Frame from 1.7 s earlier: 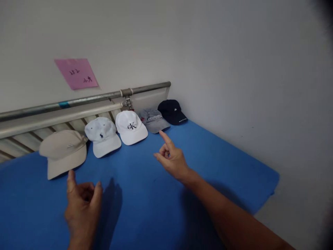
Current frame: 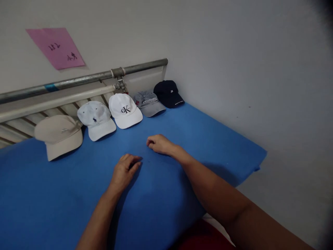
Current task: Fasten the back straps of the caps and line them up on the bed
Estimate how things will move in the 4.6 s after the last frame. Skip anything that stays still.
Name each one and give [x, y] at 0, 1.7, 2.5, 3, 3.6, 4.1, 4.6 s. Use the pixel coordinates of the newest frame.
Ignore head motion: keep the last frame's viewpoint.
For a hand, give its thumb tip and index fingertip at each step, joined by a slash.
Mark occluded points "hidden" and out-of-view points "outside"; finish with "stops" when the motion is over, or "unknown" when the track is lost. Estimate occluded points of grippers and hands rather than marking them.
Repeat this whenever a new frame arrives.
left hand: [139, 162]/[141, 160] [78, 246]/[77, 239] [128, 184]/[129, 188] unknown
right hand: [151, 145]/[147, 147] [148, 147]/[144, 149] [148, 147]/[145, 150] [148, 148]/[145, 151] [150, 140]/[144, 137] [146, 133]/[146, 119] [151, 129]/[151, 109]

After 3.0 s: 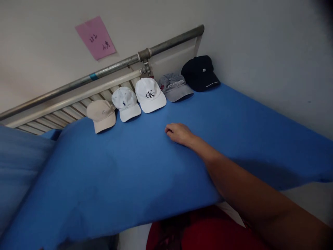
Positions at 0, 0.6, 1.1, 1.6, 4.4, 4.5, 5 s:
dark navy baseball cap: [200, 74] [200, 74] [200, 74] [200, 74] [146, 138] stops
right hand: [169, 131]/[166, 134] [172, 124]/[166, 121] [168, 117]/[169, 103] [173, 112]/[175, 92] [169, 115]/[166, 104] [163, 126]/[155, 110] [153, 131]/[150, 133]

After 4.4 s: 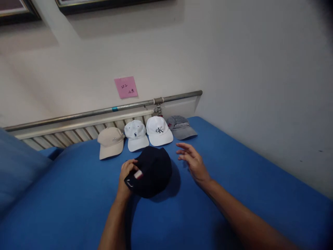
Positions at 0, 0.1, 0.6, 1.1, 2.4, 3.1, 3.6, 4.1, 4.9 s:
dark navy baseball cap: [150, 172] [153, 169] [152, 170] [151, 170] [148, 166] [151, 172] [150, 171] [156, 173] [34, 218]
left hand: [138, 169]/[138, 171] [139, 170]/[139, 171] [151, 178]/[153, 173] [154, 180]/[157, 175] [155, 184]/[158, 170] [159, 183]/[161, 180] [155, 179]/[158, 177] [128, 170]/[135, 160] [46, 238]/[42, 231]
right hand: [181, 155]/[178, 144] [177, 165]/[172, 150] [168, 168]/[164, 170] [165, 171]/[162, 169] [162, 180]/[157, 180] [171, 173]/[164, 173] [169, 174]/[164, 177] [181, 156]/[179, 156] [182, 151]/[182, 152]

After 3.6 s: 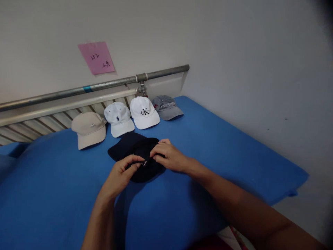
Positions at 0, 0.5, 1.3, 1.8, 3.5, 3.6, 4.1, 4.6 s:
dark navy baseball cap: [138, 154] [144, 156] [13, 216] outside hidden hidden hidden hidden
gray baseball cap: [166, 108] [166, 108] [166, 108] [166, 108] [168, 107] [168, 108] [173, 112] [163, 131]
left hand: [141, 163]/[144, 160] [112, 157]/[118, 146] [17, 245]/[10, 240] outside [154, 153]/[151, 149] [153, 153]/[151, 149] [146, 147]/[145, 145] [111, 164]/[124, 150]
right hand: [155, 155]/[151, 159] [168, 136]/[165, 136] [169, 131]/[168, 132] unknown

